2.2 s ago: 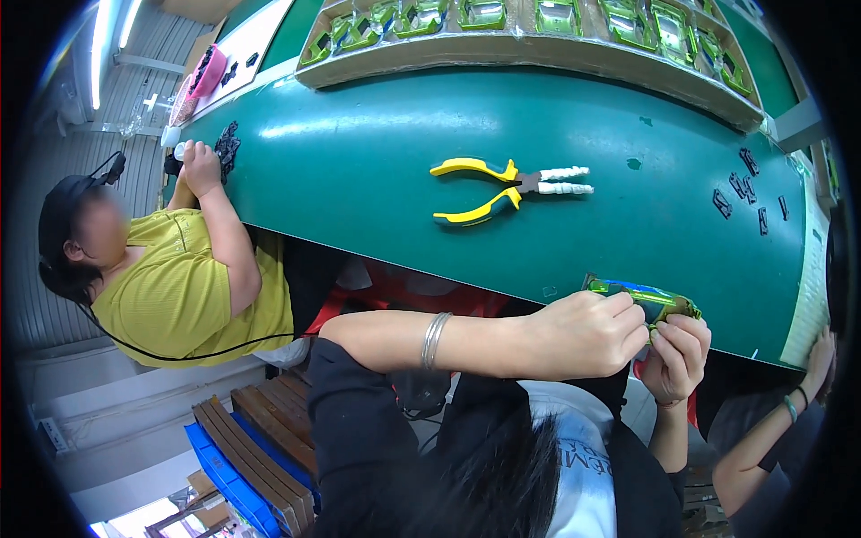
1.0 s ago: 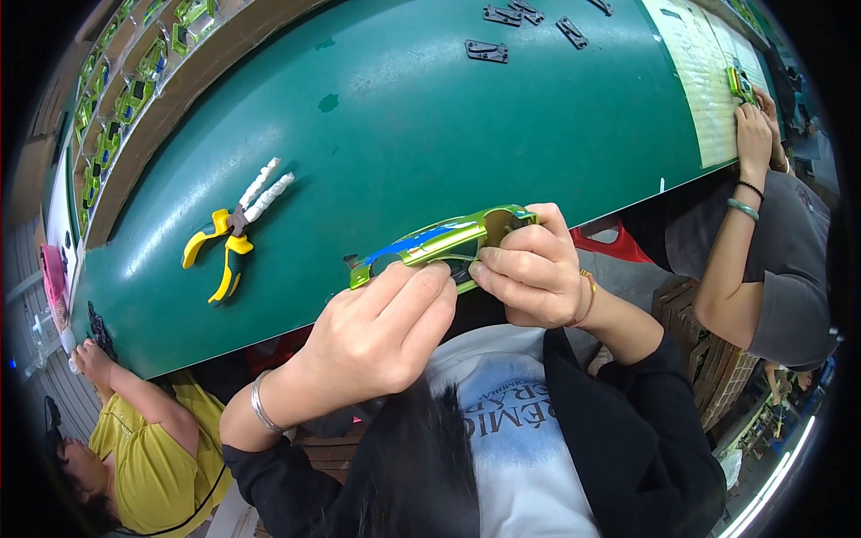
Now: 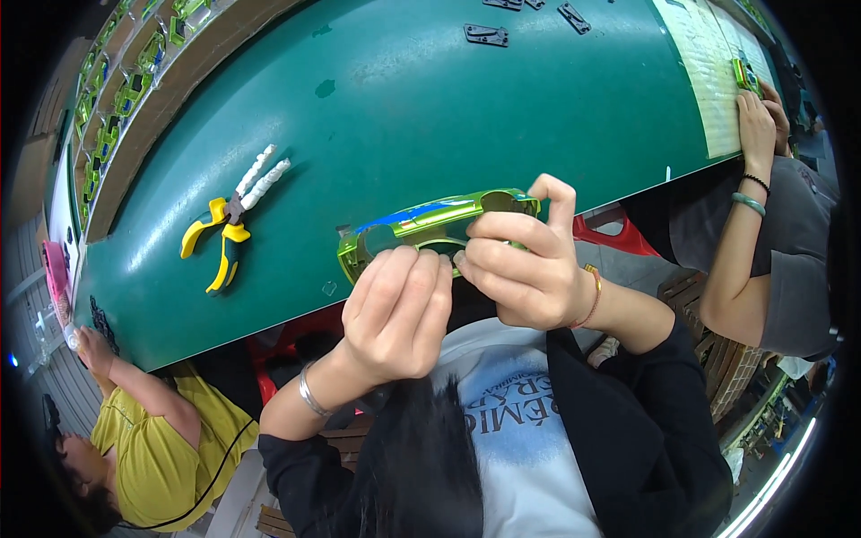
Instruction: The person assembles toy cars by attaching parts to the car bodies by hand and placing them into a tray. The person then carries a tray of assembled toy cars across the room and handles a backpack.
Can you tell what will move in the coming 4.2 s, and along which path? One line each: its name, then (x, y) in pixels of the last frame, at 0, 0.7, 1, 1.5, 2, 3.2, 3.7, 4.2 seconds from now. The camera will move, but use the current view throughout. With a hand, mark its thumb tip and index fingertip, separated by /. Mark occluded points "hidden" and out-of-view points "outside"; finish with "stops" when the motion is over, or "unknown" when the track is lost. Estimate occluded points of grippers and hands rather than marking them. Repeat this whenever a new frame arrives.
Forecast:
green toy car body: (437, 229) (427, 227) (429, 220) (422, 195) (422, 222) (410, 308) (408, 294) (406, 214)
left hand: (439, 275)/(435, 256) (436, 277)/(431, 264) (407, 262)/(410, 249) (421, 253)/(415, 228) (423, 278)/(422, 255) (373, 251)/(378, 213) (380, 257)/(378, 220) (403, 266)/(400, 263)
right hand: (479, 279)/(481, 274) (473, 286)/(461, 273) (458, 274)/(453, 258) (450, 258)/(437, 242) (457, 261)/(450, 246) (473, 234)/(431, 298) (464, 252)/(427, 291) (450, 251)/(434, 243)

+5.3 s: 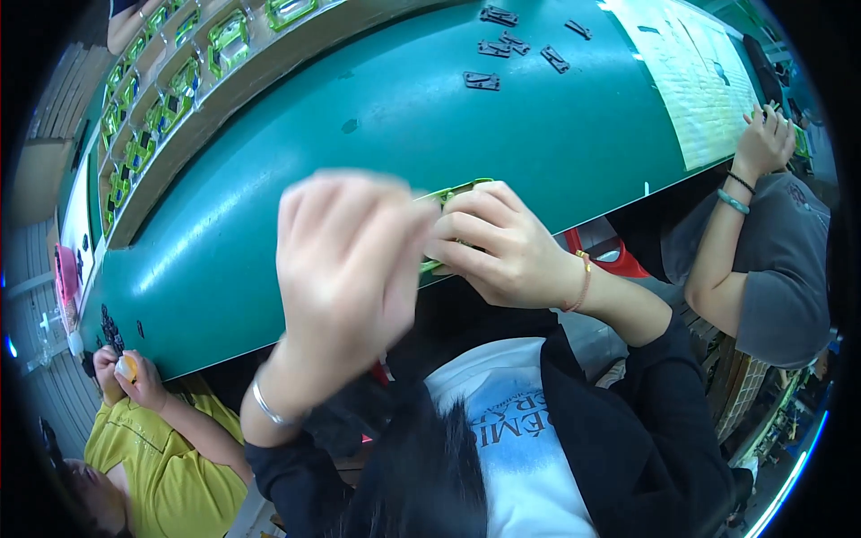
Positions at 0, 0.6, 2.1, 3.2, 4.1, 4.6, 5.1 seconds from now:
green toy car body: (444, 222) (413, 245) (398, 249) (397, 262) (406, 281) (402, 270) (402, 256)
small black plastic door panel: (482, 81) (454, 88) hidden hidden hidden hidden hidden
left hand: (430, 230)/(421, 215) (436, 96)/(455, 80) (369, 247)/(379, 234) (373, 249)/(383, 239) (383, 265)/(385, 255) (367, 258)/(364, 248) (374, 251)/(373, 240)
right hand: (450, 268)/(440, 254) (455, 209)/(440, 184) (425, 211)/(415, 213) (412, 239)/(413, 230) (428, 249)/(424, 246) (426, 230)/(420, 227) (423, 220)/(420, 214)

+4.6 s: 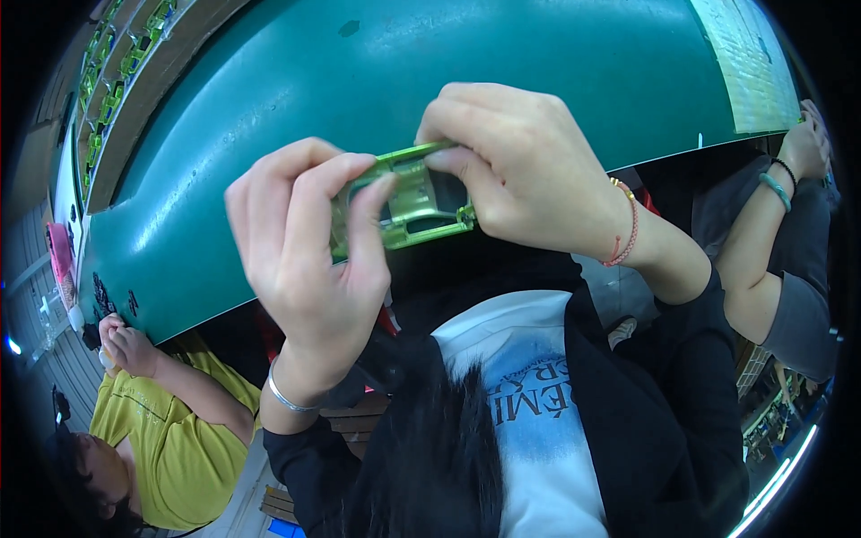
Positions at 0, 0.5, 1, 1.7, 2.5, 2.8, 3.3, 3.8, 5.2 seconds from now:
green toy car body: (414, 199) (415, 181) (413, 173) (425, 176) (432, 193) (440, 202) (422, 194) (427, 206) (579, 166)
small black plastic door panel: hidden hidden (411, 135) (416, 136) hidden hidden hidden hidden (479, 205)
left hand: (367, 182)/(363, 167) (377, 173)/(375, 157) (384, 167)/(381, 150) (389, 150)/(385, 148) (380, 164)/(399, 151) (393, 172)/(399, 161) (382, 164)/(379, 160) (397, 176)/(395, 163) (362, 279)/(364, 266)
right hand: (450, 148)/(442, 143) (446, 135)/(443, 126) (444, 131)/(442, 126) (442, 133)/(441, 130) (444, 161)/(427, 149) (453, 165)/(439, 155) (442, 159)/(435, 144) (444, 163)/(439, 154) (560, 120)/(452, 243)

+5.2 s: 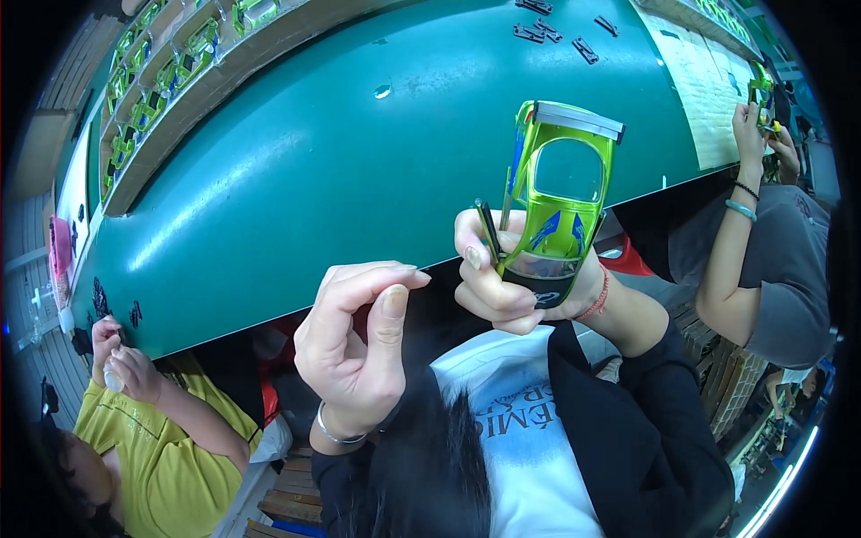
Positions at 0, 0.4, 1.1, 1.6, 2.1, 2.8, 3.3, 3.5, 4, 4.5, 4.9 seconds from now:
green toy car body: (557, 204) (476, 350) (555, 278) (538, 252) (524, 249) (442, 256) (423, 244) (424, 245) (417, 213) (341, 85) outside
small black plastic door panel: (490, 233) (450, 280) (473, 287) (478, 281) (467, 242) (454, 198) (423, 191) (425, 195) hidden hidden hidden
left hand: (400, 287)/(403, 276) (449, 293)/(434, 271) (440, 303)/(431, 307) (448, 303)/(442, 305) (415, 286)/(408, 274) (452, 309)/(415, 229) (380, 231)/(380, 214) (381, 233)/(381, 222) (418, 271)/(383, 202) (334, 186)/(290, 174) outside
right hand: (545, 173)/(470, 259) (463, 304)/(457, 296) (489, 313)/(456, 326) (496, 277)/(484, 330) (499, 261)/(464, 294) (469, 221)/(457, 187) (456, 273)/(422, 178) (451, 275)/(426, 189) (441, 259)/(433, 176) (450, 172)/(454, 60) (459, 211)/(443, 163)

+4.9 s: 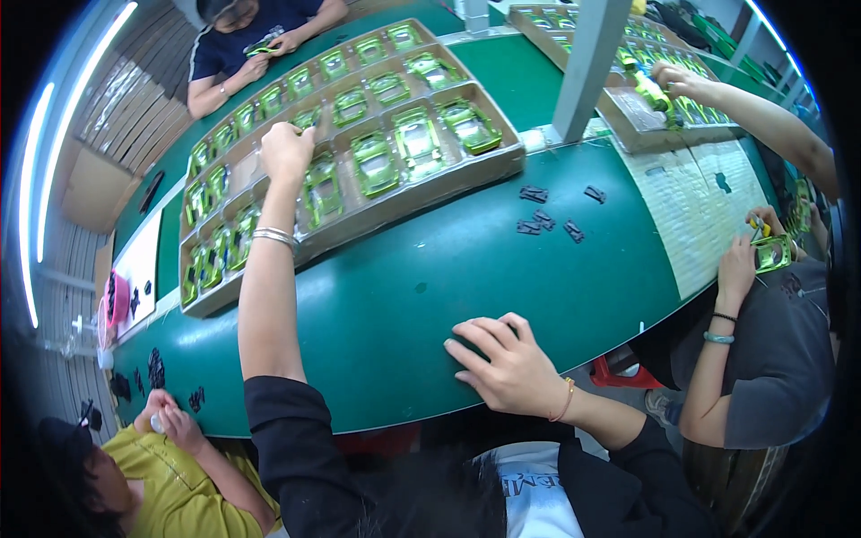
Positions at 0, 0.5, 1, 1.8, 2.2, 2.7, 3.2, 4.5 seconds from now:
green toy car body: (275, 151) (275, 151) (275, 151) (275, 151) (275, 151) (275, 151) (275, 143) (479, 352)
left hand: (315, 129)/(298, 134) (342, 191)/(338, 188) (219, 376)/(201, 385) (545, 351)/(538, 299) (593, 328)/(604, 282) (281, 199)/(279, 198) (288, 148)/(270, 156) (481, 378)/(492, 371)
right hand: (468, 376)/(457, 347) (474, 390)/(457, 365) (485, 392)/(464, 372) (553, 348)/(557, 337) (587, 341)/(591, 333) (520, 323)/(517, 309) (501, 350)/(493, 334) (499, 381)/(494, 367)

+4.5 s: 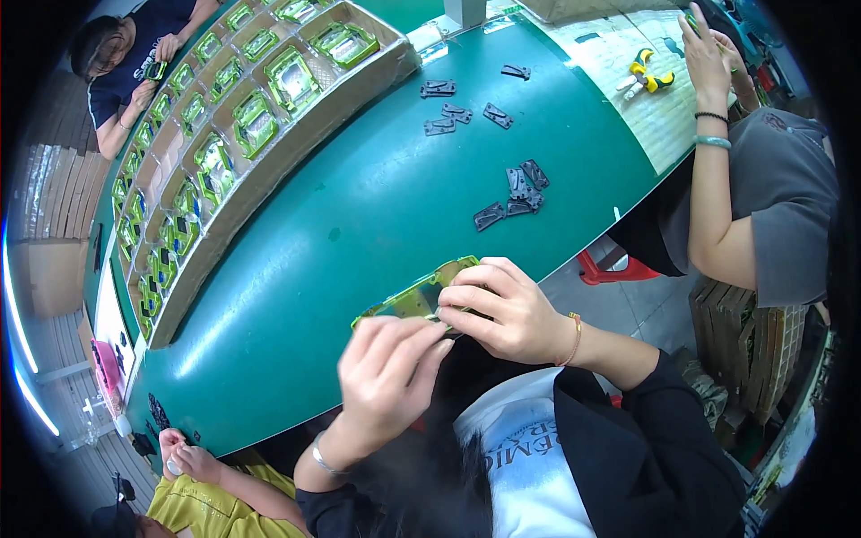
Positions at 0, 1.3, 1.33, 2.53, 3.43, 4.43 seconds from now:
green toy car body: (417, 301) (414, 327) (415, 326) (416, 334) (410, 327) (395, 332)
left hand: (431, 331)/(436, 322) (408, 356)/(417, 345) (408, 358)/(419, 345) (431, 364)/(425, 352) (419, 361)/(418, 348) (408, 360)/(406, 349)
right hand: (459, 325)/(446, 312) (464, 338)/(460, 334) (464, 338)/(460, 333) (465, 354)/(455, 350) (447, 351)/(435, 341) (433, 353)/(422, 348)

